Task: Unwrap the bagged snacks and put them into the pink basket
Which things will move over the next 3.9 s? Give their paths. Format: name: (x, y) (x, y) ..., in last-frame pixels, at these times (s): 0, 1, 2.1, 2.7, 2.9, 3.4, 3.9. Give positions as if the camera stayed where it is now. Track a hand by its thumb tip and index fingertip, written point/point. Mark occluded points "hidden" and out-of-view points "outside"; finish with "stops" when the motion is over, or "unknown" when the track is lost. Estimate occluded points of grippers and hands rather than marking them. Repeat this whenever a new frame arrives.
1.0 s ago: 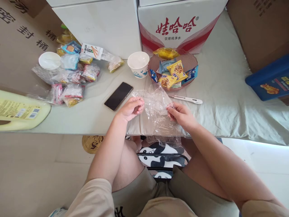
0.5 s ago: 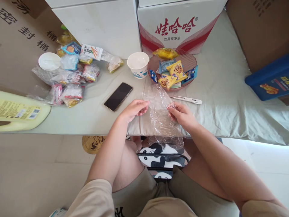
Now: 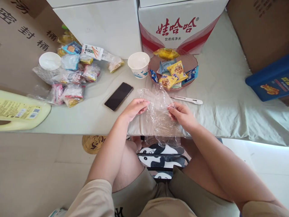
left hand: (150, 104)/(144, 107) (147, 102)/(143, 98) (157, 106)/(156, 102) (159, 110)/(157, 100) (158, 108)/(156, 102) (148, 102)/(149, 99) (153, 101)/(148, 103)
right hand: (166, 108)/(169, 111) (167, 107)/(170, 111) (169, 108)/(169, 109) (164, 112)/(163, 107) (169, 106)/(168, 105) (177, 105)/(175, 106) (172, 108)/(171, 110)

